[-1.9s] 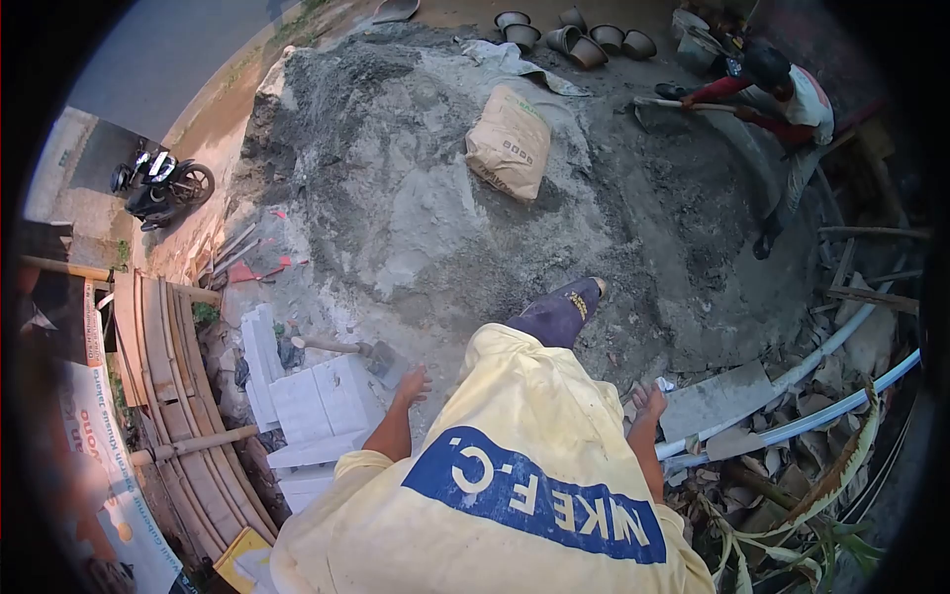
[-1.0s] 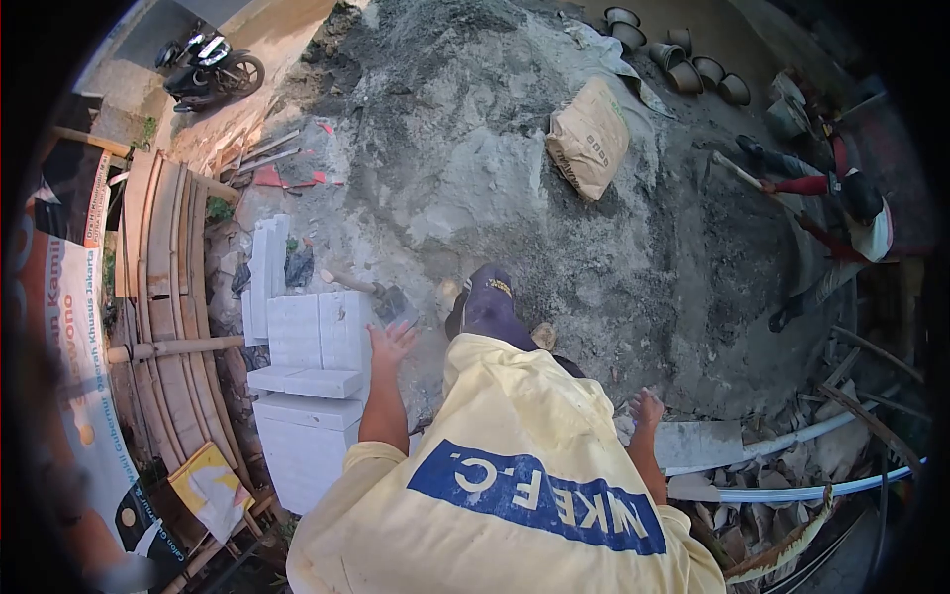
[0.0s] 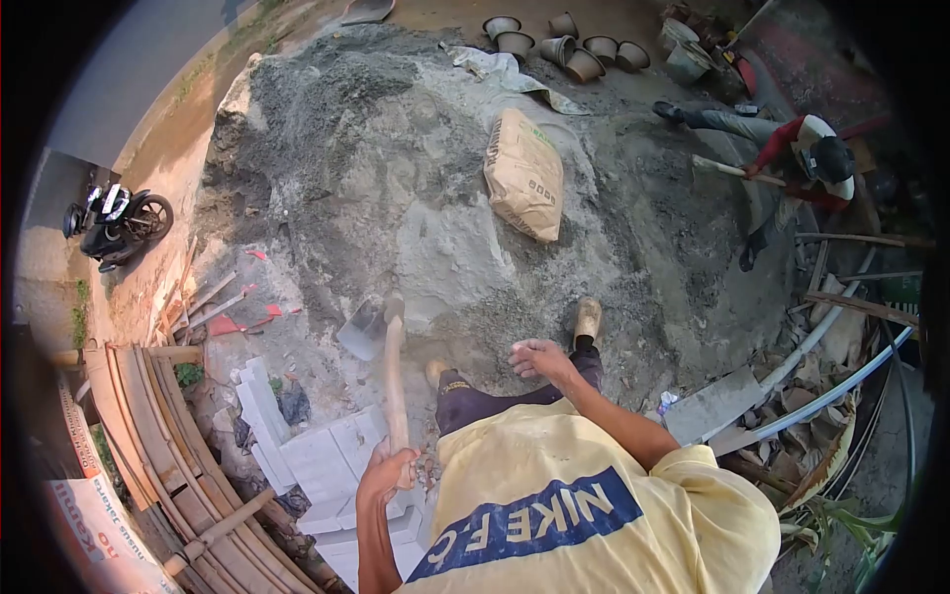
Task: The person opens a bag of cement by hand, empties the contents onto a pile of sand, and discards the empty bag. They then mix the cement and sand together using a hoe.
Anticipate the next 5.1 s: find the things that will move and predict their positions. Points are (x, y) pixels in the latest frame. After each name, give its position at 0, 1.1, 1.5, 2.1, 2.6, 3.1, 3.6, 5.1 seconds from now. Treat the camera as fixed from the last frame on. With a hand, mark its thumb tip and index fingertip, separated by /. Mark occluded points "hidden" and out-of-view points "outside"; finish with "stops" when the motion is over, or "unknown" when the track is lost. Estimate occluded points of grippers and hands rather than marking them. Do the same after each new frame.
hoe with wooden handle: (393, 379) (674, 297) (720, 230) (548, 229) (594, 161) (509, 211) (517, 210) (529, 219)
left hand: (414, 452)/(412, 441) (559, 314)/(559, 296) (595, 217)/(588, 207) (494, 308)/(488, 306) (516, 250)/(510, 250) (489, 306)/(483, 307) (489, 302)/(484, 305) (484, 317)/(479, 320)
right hand: (517, 347)/(514, 352) (715, 253)/(716, 260) (750, 185)/(752, 185) (534, 218)/(537, 217) (569, 146)/(572, 149) (498, 207)/(500, 208) (500, 203)/(503, 203) (511, 211)/(514, 212)

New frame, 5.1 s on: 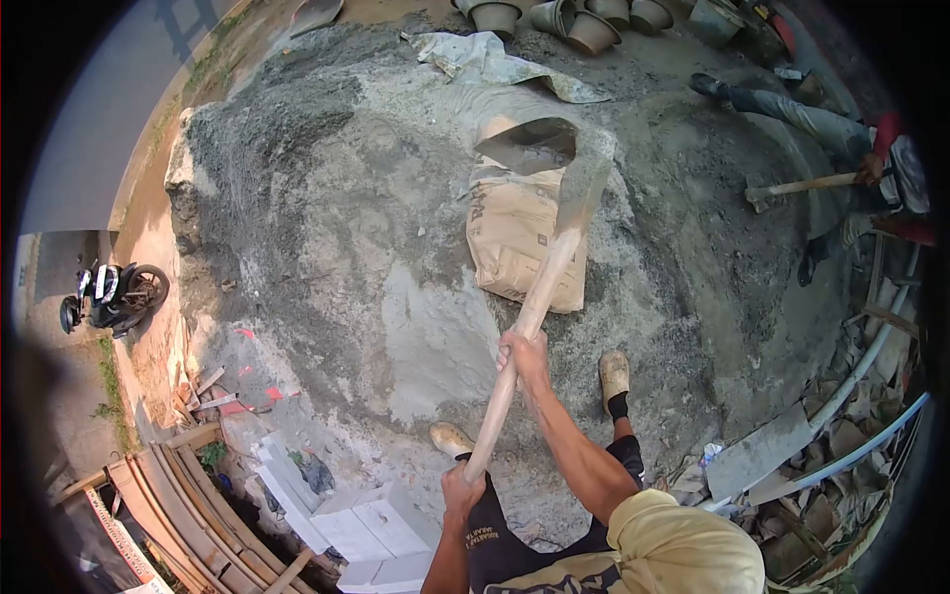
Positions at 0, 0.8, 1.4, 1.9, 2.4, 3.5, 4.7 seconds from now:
hoe with wooden handle: (540, 297) (593, 306) (569, 307) (570, 313) (571, 322) (475, 494) (447, 506)
left hand: (480, 468)/(474, 472) (543, 452)/(537, 446) (557, 450)/(549, 451) (539, 452)/(533, 449) (515, 447)/(509, 442) outside (433, 590)/(418, 587)
right hand: (503, 339)/(507, 340) (584, 326)/(587, 326) (563, 326)/(565, 329) (557, 336)/(559, 337) (552, 332)/(558, 334) (526, 508)/(513, 506) (717, 531)/(721, 522)

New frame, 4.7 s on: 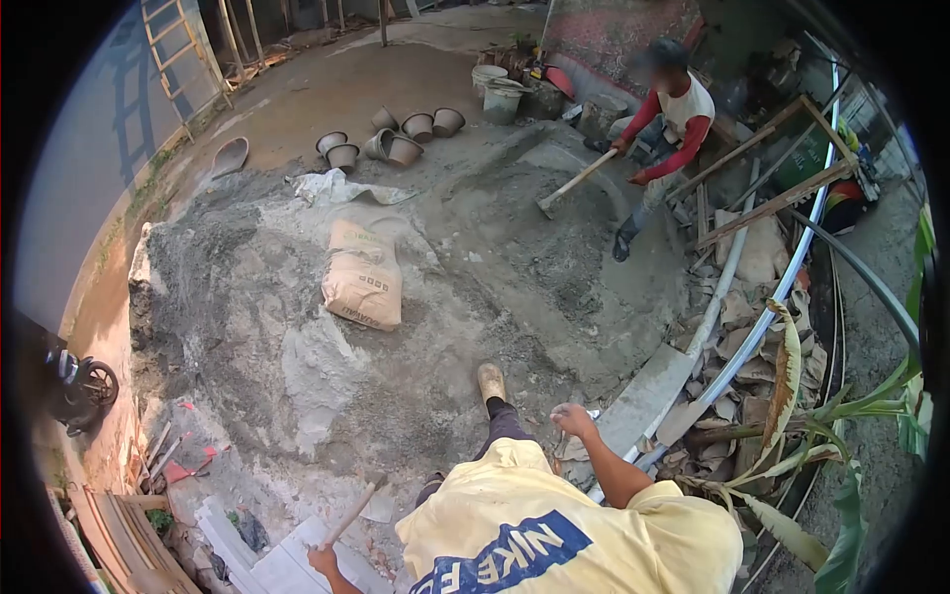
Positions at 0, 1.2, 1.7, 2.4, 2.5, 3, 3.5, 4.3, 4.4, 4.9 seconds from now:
hoe with wooden handle: (353, 515) (365, 553) stops
brown paper cement bag: (364, 275) (364, 275) (364, 275) (359, 268) (359, 268) (360, 265) (350, 277) stops
left hand: (326, 545)/(315, 547) (384, 303)/(378, 301) (377, 258)/(381, 256) (369, 257)/(371, 259) (365, 255)/(368, 257) (317, 258)/(320, 256) (270, 297)/(270, 295) (332, 293)/(326, 300) stops
right hand: (554, 416)/(557, 411) (538, 328)/(535, 329) (441, 296)/(442, 298) (390, 270)/(387, 271) (392, 272)/(389, 272) (407, 281)/(402, 280) (415, 282)/(410, 282) (360, 297)/(355, 296) stops

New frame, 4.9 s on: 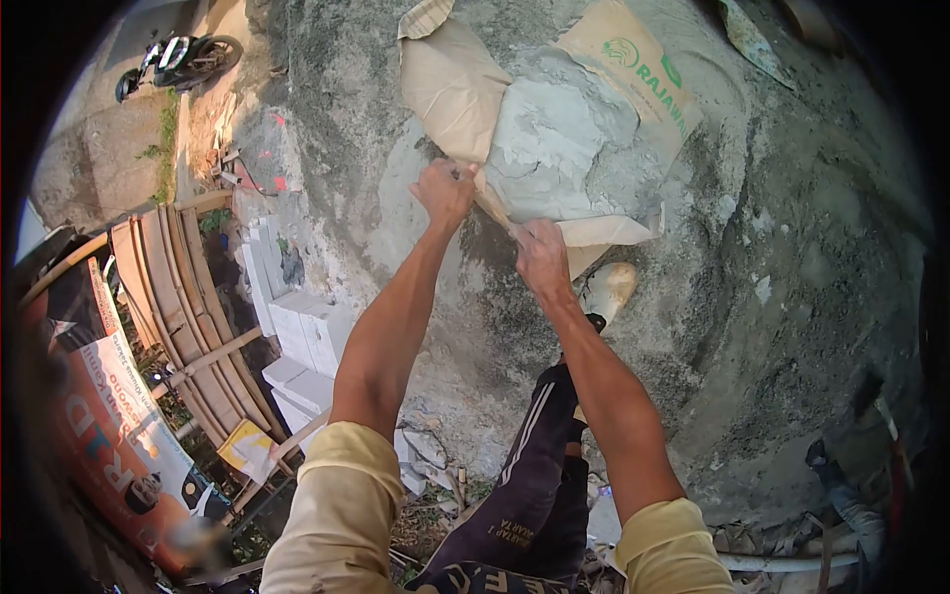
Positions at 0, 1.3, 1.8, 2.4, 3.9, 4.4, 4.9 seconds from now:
brown paper cement bag: (552, 137) (553, 148) (568, 173) (561, 175) (567, 162) (560, 160) (550, 157)
left hand: (474, 168)/(463, 174) (451, 222)/(461, 218) (448, 226)/(453, 219) (520, 234)/(504, 244) (473, 182)/(443, 177) (447, 170)/(431, 176) (438, 132)/(419, 145)
right hand: (524, 238)/(516, 230) (584, 293)/(586, 289) (623, 350)/(625, 345) (619, 400)/(616, 397) (655, 267)/(661, 286) (603, 302)/(595, 314) (550, 356)/(542, 367)

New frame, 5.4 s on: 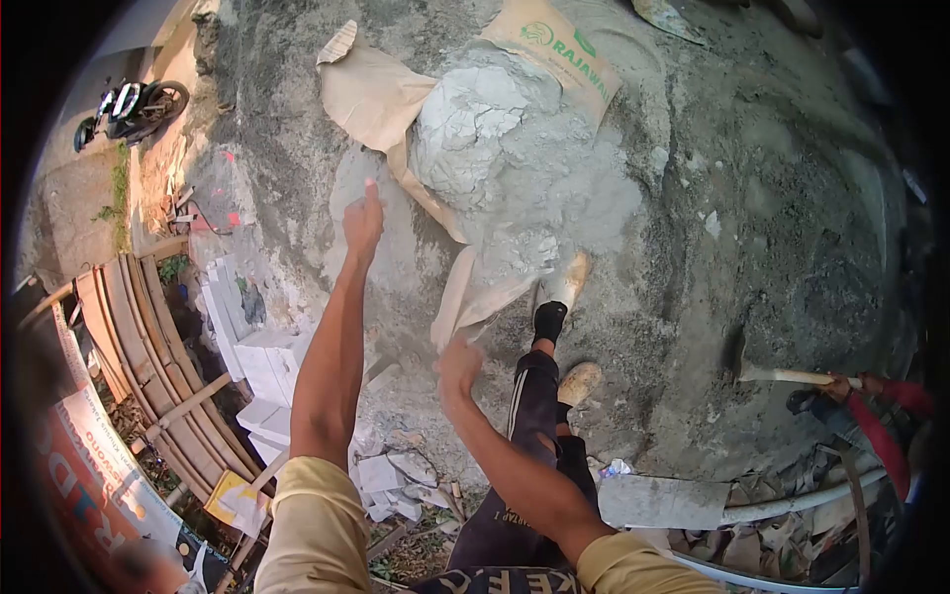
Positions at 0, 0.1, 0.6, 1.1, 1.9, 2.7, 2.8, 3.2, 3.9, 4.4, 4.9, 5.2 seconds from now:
torn piece of brown bag paper: (469, 297) (460, 283) (511, 289) (480, 291) (324, 310) (364, 304) stops
left hand: (372, 183)/(384, 210) (414, 231)/(415, 264) (466, 280)/(462, 279) (440, 262)/(436, 267) (278, 360)/(268, 350) (405, 522)/(407, 515) (405, 496)/(408, 488) (461, 411)/(462, 394) (460, 340)/(465, 328) (591, 415)/(583, 404) (790, 233)/(769, 230) (855, 177)/(837, 175)
right hand: (460, 332)/(446, 345) (446, 326)/(434, 340) (552, 377)/(542, 381) (692, 520)/(689, 523) (622, 523)/(616, 519) (627, 557)/(623, 553) (654, 544)/(652, 537) (758, 509)/(760, 493) (819, 475)/(816, 467) unknown

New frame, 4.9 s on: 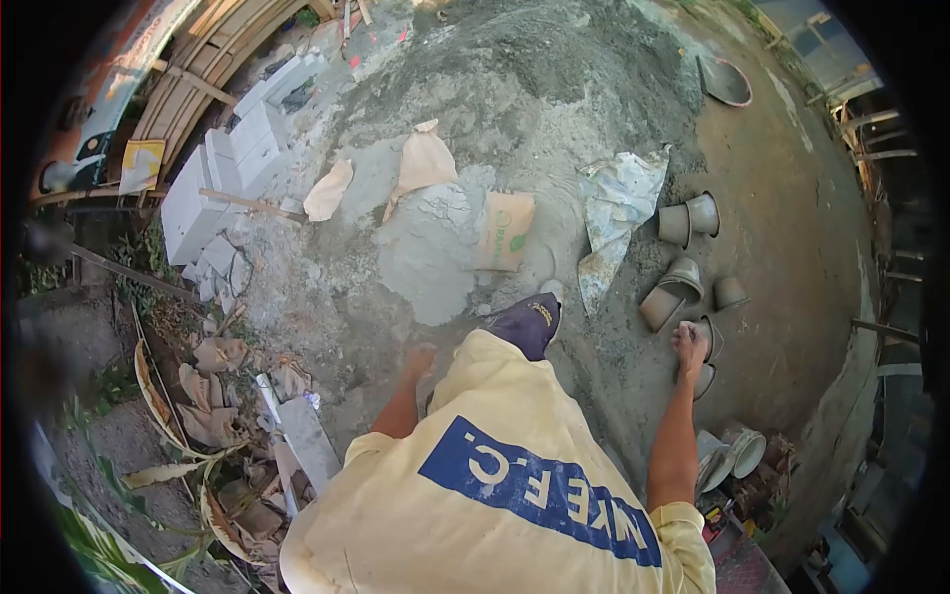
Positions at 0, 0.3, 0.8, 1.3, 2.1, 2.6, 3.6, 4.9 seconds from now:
brown paper cement bag: (463, 211) (463, 211) (463, 211) (463, 211) (463, 211) (491, 219) (506, 221) (509, 235)
left hand: (434, 352)/(434, 347) (470, 368)/(470, 364) (456, 389)/(456, 388) (543, 366)/(543, 367) (473, 283)/(480, 277) (472, 277)/(474, 268) (470, 273)/(479, 269) (492, 288)/(499, 277)
right hand: (682, 326)/(680, 327) (704, 335)/(700, 336) (624, 166)/(621, 170) (594, 92)/(598, 98) (486, 174)/(495, 180) (485, 175)/(489, 181) (496, 182)/(499, 186) (498, 196)/(507, 199)

